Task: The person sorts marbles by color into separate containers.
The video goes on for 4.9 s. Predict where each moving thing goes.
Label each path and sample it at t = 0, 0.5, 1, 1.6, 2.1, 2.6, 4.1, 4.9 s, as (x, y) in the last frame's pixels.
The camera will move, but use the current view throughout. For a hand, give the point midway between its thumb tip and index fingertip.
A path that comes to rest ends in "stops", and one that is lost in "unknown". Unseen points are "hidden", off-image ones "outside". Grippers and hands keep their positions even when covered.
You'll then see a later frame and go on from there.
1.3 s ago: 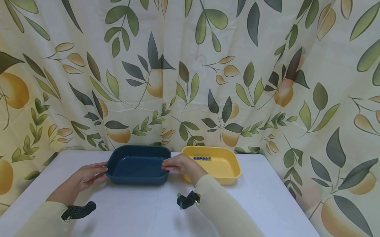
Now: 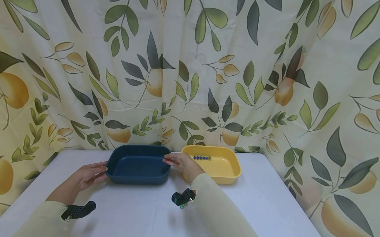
green glass marble: (163, 160) (130, 170) stops
right hand: (172, 155) (172, 155) (173, 156) (177, 163) (185, 178) (193, 188) (191, 202) (190, 203)

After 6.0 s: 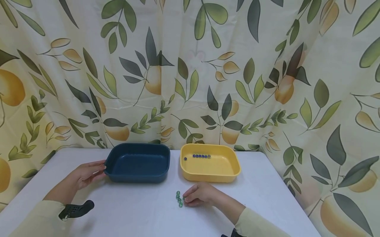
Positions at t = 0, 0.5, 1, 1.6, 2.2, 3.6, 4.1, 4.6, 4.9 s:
green glass marble: (183, 199) (179, 195) (172, 183) (164, 174) (162, 167) (130, 169) stops
right hand: (191, 198) (187, 192) (179, 181) (171, 169) (171, 163) (172, 155) (173, 160) (182, 175) (185, 182)

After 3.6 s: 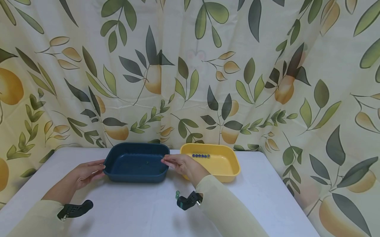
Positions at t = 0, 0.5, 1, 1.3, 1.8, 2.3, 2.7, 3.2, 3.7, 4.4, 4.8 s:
right hand: (172, 155) (173, 160) (181, 175) (185, 182) (188, 187) (185, 189) (183, 190) (184, 192) (184, 192) (185, 190) (186, 189)

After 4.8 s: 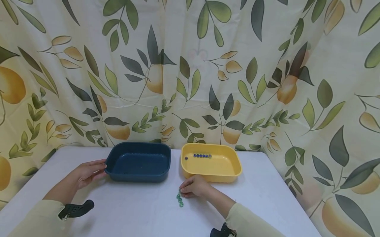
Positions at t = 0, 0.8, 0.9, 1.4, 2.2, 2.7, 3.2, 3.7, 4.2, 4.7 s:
green glass marble: (180, 190) (174, 186) (172, 185) (163, 175) (158, 166) (159, 162) (158, 161) (145, 175) stops
right hand: (187, 189) (181, 183) (179, 181) (171, 170) (167, 161) (168, 158) stops

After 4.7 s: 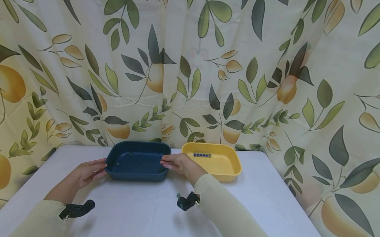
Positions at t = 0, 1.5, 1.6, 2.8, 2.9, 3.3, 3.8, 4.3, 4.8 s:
green glass marble: (179, 195) (179, 195) (179, 195) (178, 196) (178, 196) (179, 196) (179, 194) (176, 190) (170, 184)
right hand: (170, 156) (185, 187) (185, 188) (184, 194) (184, 194) (185, 193) (185, 191) (182, 188) (177, 180)

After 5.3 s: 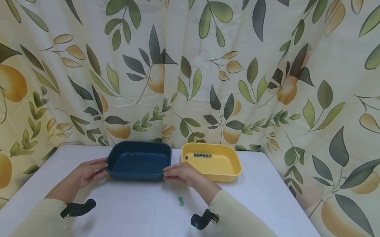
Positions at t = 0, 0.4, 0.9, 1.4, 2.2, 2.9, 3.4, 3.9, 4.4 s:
green glass marble: (164, 174) (161, 168) (160, 163) (160, 161) (160, 159) hidden hidden hidden hidden
right hand: (170, 171) (167, 165) (168, 160) (168, 158) (169, 154) (185, 158) (190, 176) (189, 189) (186, 196)

